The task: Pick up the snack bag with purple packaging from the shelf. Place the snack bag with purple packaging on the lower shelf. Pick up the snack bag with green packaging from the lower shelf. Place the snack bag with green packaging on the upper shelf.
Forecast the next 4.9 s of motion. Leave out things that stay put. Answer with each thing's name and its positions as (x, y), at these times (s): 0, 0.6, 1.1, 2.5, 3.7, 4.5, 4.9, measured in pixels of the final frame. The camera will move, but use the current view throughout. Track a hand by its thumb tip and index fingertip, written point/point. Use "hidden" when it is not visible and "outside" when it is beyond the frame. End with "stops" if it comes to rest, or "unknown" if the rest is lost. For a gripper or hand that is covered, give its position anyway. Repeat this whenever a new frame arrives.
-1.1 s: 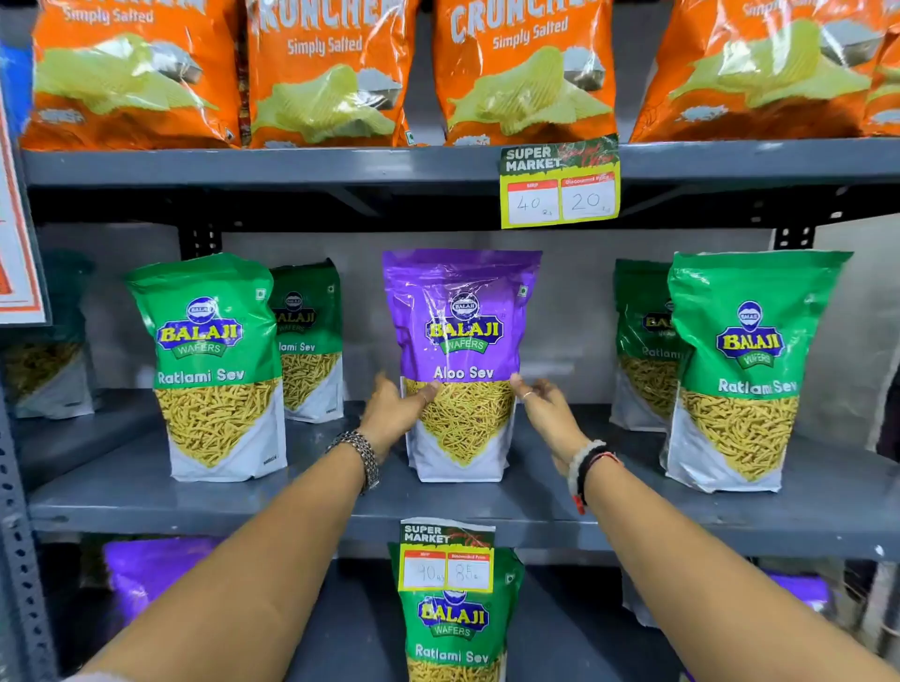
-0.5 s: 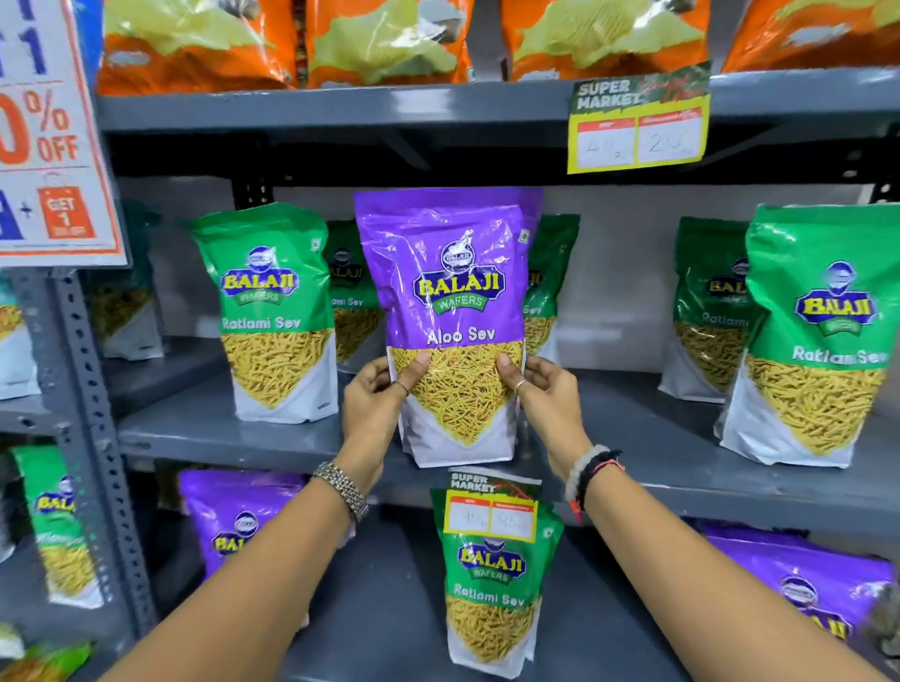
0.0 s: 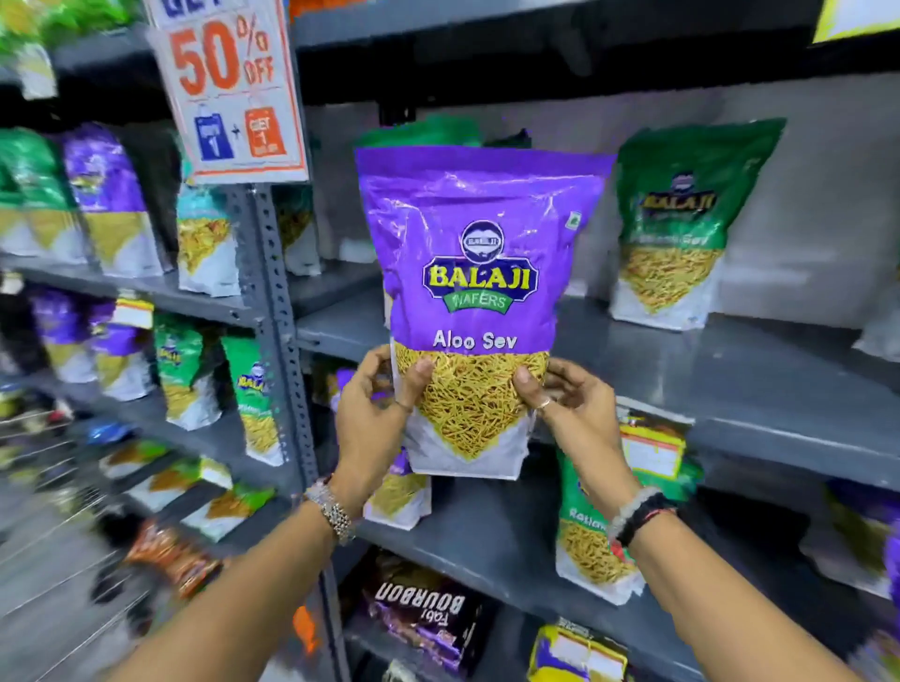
purple Balaji Aloo Sev bag: (474, 321) (446, 457) (468, 443) (503, 474) stops
green Balaji Ratlami Sev bag: (605, 518) (605, 518) (605, 518) (632, 545) outside (697, 262) (668, 255)
left hand: (429, 365)/(420, 358) (441, 509)/(432, 483) (462, 509)/(457, 484) (609, 566)/(591, 547) (887, 368)/(839, 339) (686, 335)/(641, 293) (657, 326)/(614, 288)
right hand: (517, 372)/(520, 363) (491, 535)/(502, 517) (512, 523)/(518, 510) (642, 586)/(652, 573) outside (706, 343)/(747, 297) (677, 335)/(716, 293)

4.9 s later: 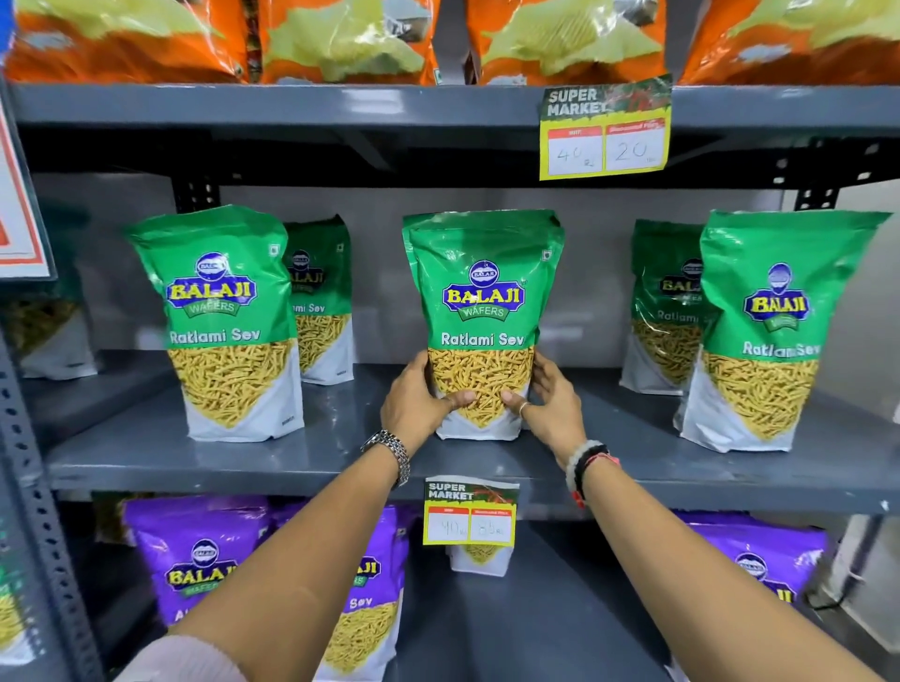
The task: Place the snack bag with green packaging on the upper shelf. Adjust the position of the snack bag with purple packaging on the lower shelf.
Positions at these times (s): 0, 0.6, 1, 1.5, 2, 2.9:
purple Balaji Aloo Sev bag: (363, 591) (363, 591) (363, 591) (343, 582) (419, 588) (493, 591)
green Balaji Ratlami Sev bag: (482, 326) (479, 379) stops
left hand: (482, 394)/(442, 360) (455, 484)/(448, 457) (388, 605)/(375, 597) (328, 629)/(312, 610) (413, 634)/(384, 618) (482, 640)/(449, 617)
right hand: (500, 398)/(524, 356) (547, 478)/(552, 454) (481, 599)/(486, 584) (381, 627)/(393, 604) (460, 634)/(470, 618) (524, 637)/(535, 623)

